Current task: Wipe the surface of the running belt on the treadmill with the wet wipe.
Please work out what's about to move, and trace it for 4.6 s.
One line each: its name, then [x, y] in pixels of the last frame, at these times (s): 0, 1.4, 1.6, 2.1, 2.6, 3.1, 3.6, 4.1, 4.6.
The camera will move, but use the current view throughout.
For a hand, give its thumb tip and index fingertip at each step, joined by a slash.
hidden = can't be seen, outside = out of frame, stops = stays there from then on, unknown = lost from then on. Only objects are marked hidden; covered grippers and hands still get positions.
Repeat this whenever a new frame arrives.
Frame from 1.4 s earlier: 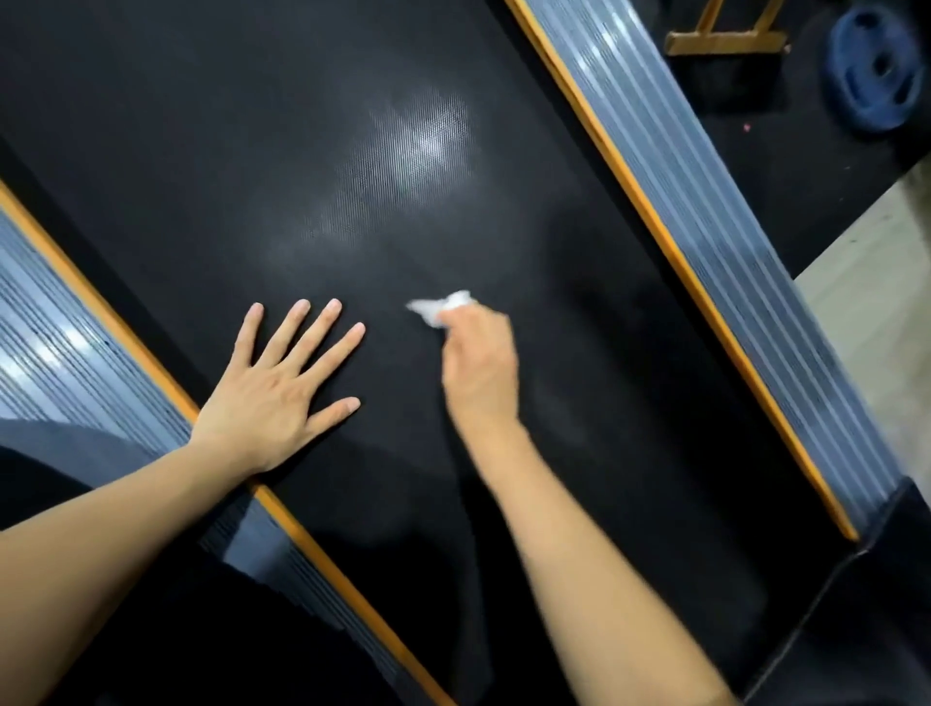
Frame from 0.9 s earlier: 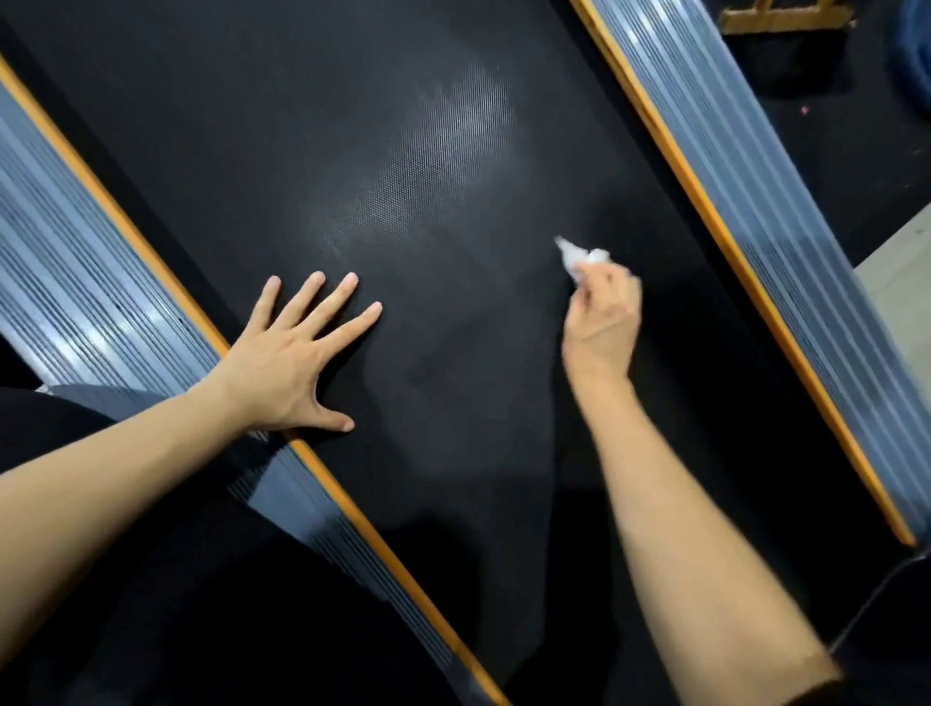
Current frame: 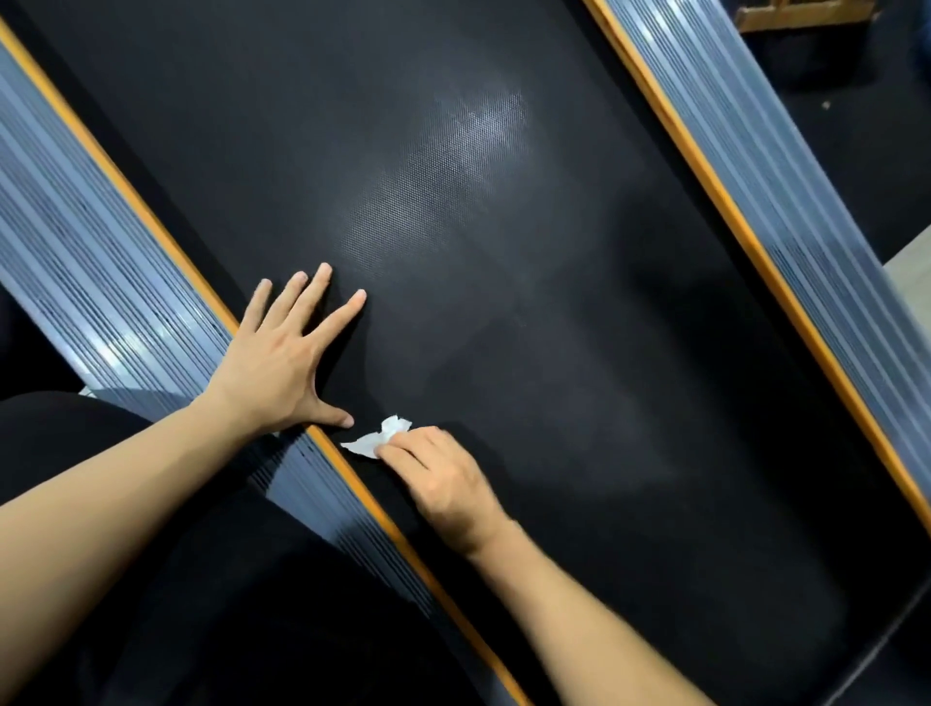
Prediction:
crumpled white wet wipe: [378, 438] [390, 280] [434, 261] [354, 375] [493, 218] [484, 173] [318, 313] [572, 143] [578, 140]
left hand: [352, 432]/[357, 289] [359, 432]/[357, 291] [358, 426]/[354, 285] [332, 400]/[337, 273] [289, 356]/[294, 259] [288, 355]/[283, 258] [280, 363]/[285, 267] [352, 289]/[339, 204] [350, 294]/[354, 183]
right hand: [390, 454]/[378, 448] [410, 294]/[377, 275] [434, 273]/[419, 260] [379, 385]/[362, 381] [513, 243]/[499, 219] [506, 180]/[492, 180] [346, 315]/[327, 309] [586, 170]/[582, 157] [591, 167]/[590, 140]

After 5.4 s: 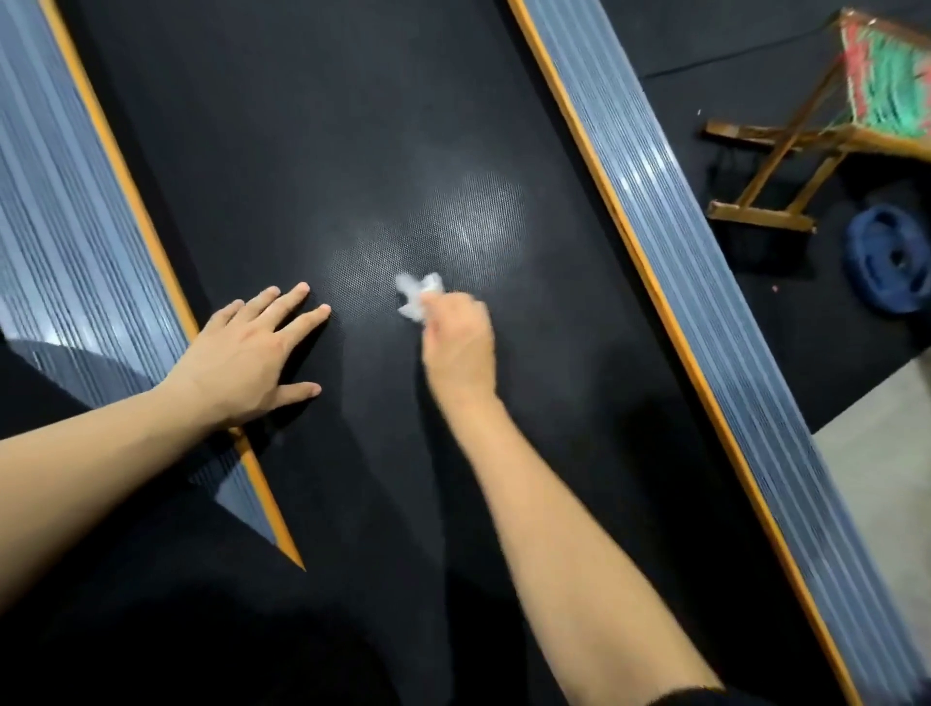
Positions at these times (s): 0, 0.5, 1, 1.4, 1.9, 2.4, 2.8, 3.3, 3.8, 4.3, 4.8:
crumpled white wet wipe: [417, 294] [513, 266] [474, 304] [378, 340] [337, 339] [341, 318] [407, 253] [513, 202] [546, 185] [488, 185] [204, 315]
left hand: [321, 393]/[320, 300] [299, 411]/[292, 294] [249, 354]/[243, 285] [223, 341]/[240, 295] [231, 339]/[245, 298] [281, 419]/[319, 378] [320, 411]/[338, 338] [337, 409]/[353, 328] [336, 408]/[353, 327] [316, 405]/[349, 328] [122, 279]/[113, 204]
right hand: [439, 312]/[437, 294] [523, 289]/[510, 282] [494, 323]/[485, 310] [394, 349]/[377, 344] [352, 349]/[345, 337] [363, 329]/[342, 313] [427, 273]/[414, 250] [521, 229]/[513, 218] [569, 205]/[558, 195] [498, 202]/[484, 198] [212, 321]/[215, 317]

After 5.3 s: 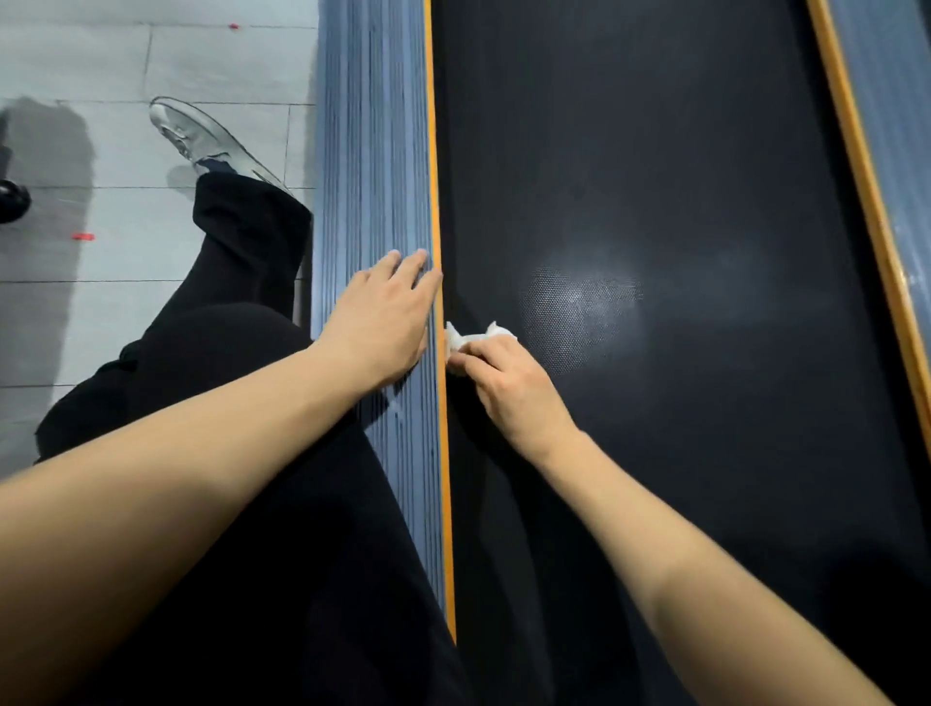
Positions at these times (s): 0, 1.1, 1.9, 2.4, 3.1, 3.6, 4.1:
crumpled white wet wipe: [474, 336] [553, 276] [789, 268] [792, 267] [726, 220] [781, 255] [826, 233]
left hand: [423, 323]/[430, 264] [469, 370]/[493, 323] [584, 330]/[613, 280] [554, 332]/[634, 274] [540, 326]/[611, 287] [544, 326]/[598, 288] [535, 332]/[584, 290]
right hand: [471, 358]/[456, 353] [566, 278]/[546, 281] [796, 300]/[791, 276] [795, 301]/[798, 272] [731, 232]/[712, 220] [784, 283]/[771, 275] [842, 262]/[827, 255]

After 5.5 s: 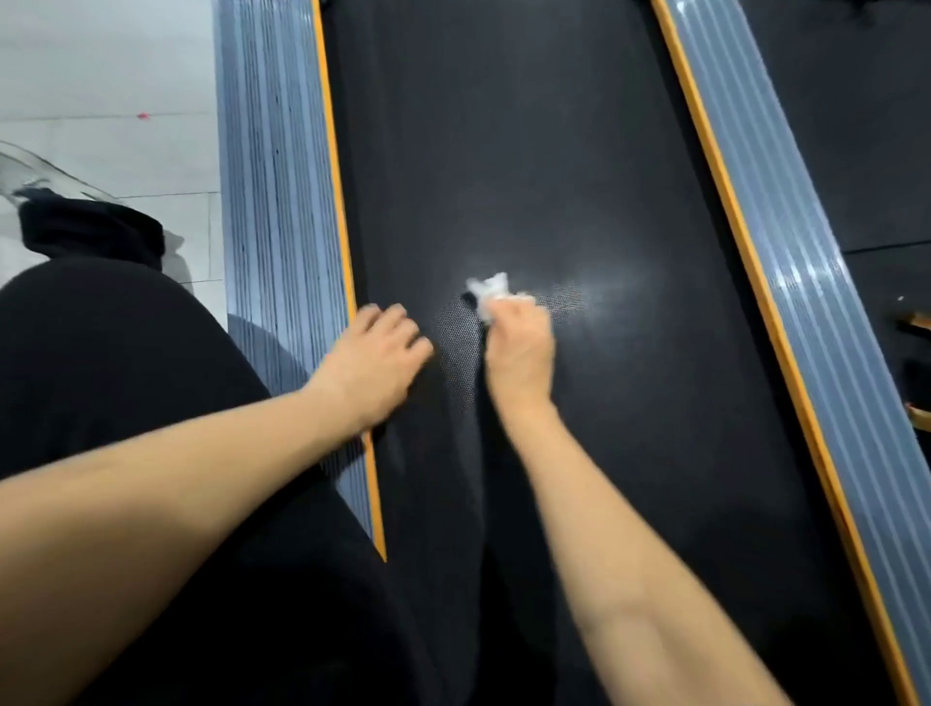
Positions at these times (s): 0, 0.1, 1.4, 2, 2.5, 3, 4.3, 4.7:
crumpled white wet wipe: [492, 294] [406, 326] [396, 243] [524, 220] [533, 231] [523, 256] [611, 256] [595, 241]
left hand: [399, 377]/[419, 345] [365, 353]/[362, 288] [356, 368]/[326, 252] [399, 361]/[423, 313] [463, 376]/[478, 292] [461, 380]/[476, 297] [429, 383]/[452, 305] [393, 350]/[412, 288]
right hand: [502, 313]/[488, 293] [411, 354]/[394, 331] [416, 259]/[400, 249] [531, 240]/[514, 234] [538, 248]/[517, 245] [539, 283]/[523, 270] [613, 285]/[600, 271] [586, 282]/[586, 256]

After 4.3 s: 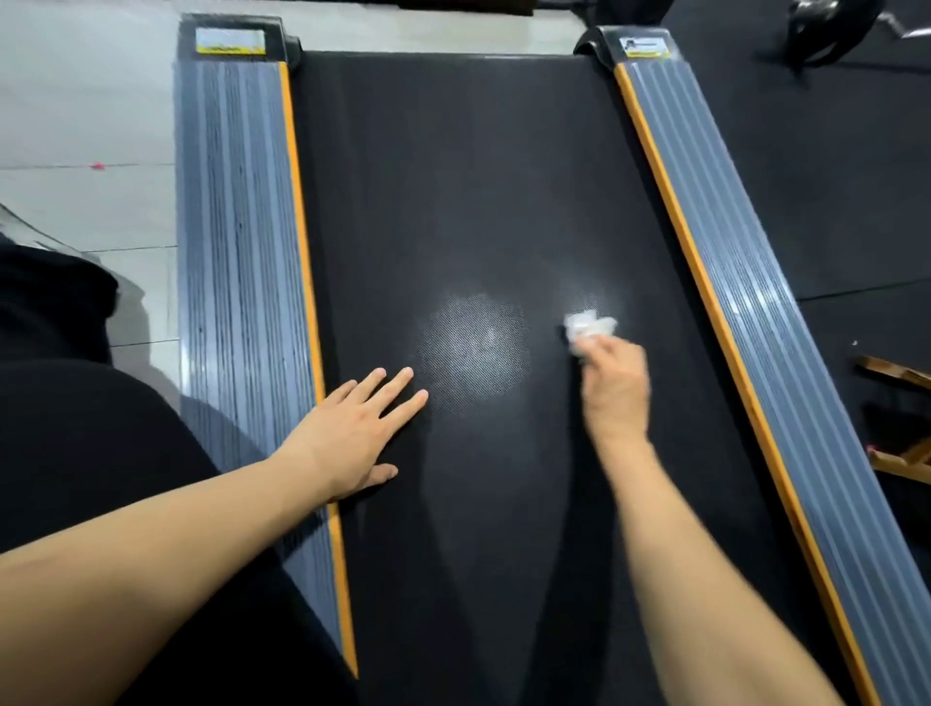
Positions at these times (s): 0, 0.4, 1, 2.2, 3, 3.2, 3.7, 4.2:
crumpled white wet wipe: [588, 328] [571, 311] [570, 311] [361, 274] [377, 225] [491, 196] [490, 174] [454, 158]
left hand: [404, 467]/[427, 383] [366, 430]/[385, 362] [387, 345]/[418, 290] [316, 296]/[315, 207] [325, 356]/[367, 327] [331, 348]/[364, 331] [339, 312]/[367, 275] [345, 293]/[366, 259]
right hand: [591, 356]/[577, 342] [564, 352]/[562, 325] [561, 358]/[565, 319] [371, 292]/[360, 276] [404, 249]/[385, 241] [494, 224]/[485, 216] [497, 205]/[486, 192] [462, 185]/[449, 176]

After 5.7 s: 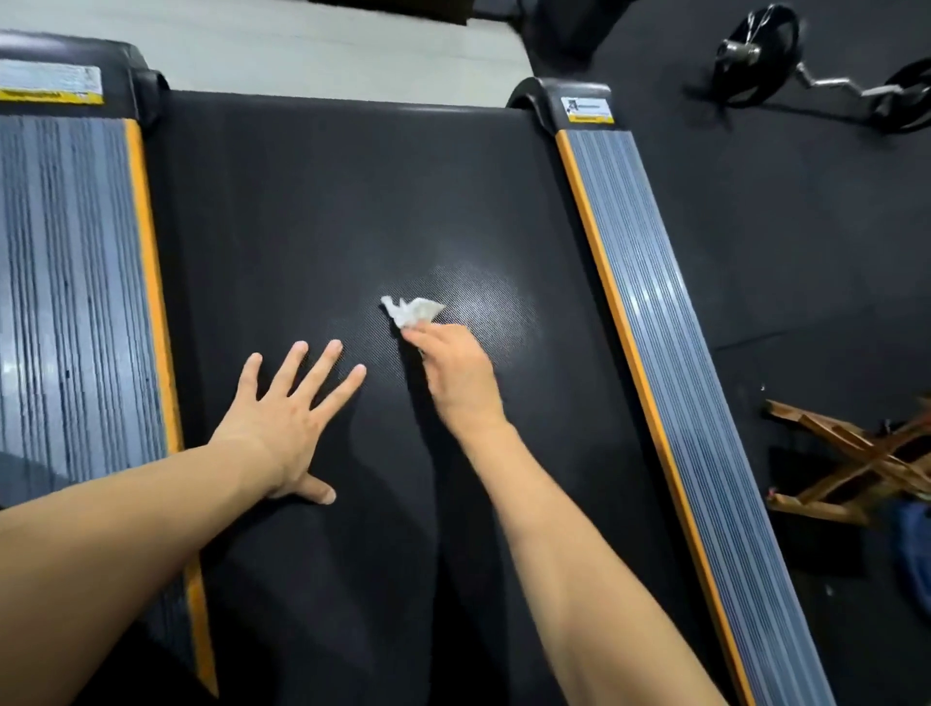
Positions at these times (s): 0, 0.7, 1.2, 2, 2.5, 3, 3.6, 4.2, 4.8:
crumpled white wet wipe: [412, 310] [581, 332] [535, 385] [612, 401] [528, 325] [485, 326] [229, 257] [265, 228] [234, 208]
left hand: [341, 494]/[354, 361] [342, 495]/[356, 360] [342, 495]/[355, 363] [341, 488]/[338, 374] [294, 494]/[281, 381] [267, 442]/[262, 347] [221, 420]/[243, 353] [201, 401]/[203, 351] [196, 404]/[201, 356]
right hand: [426, 343]/[407, 328] [576, 347]/[569, 343] [535, 409]/[521, 403] [595, 423]/[589, 401] [523, 349]/[508, 335] [491, 347]/[484, 322] [241, 278]/[217, 257] [280, 256]/[256, 229] [265, 247]/[224, 206]

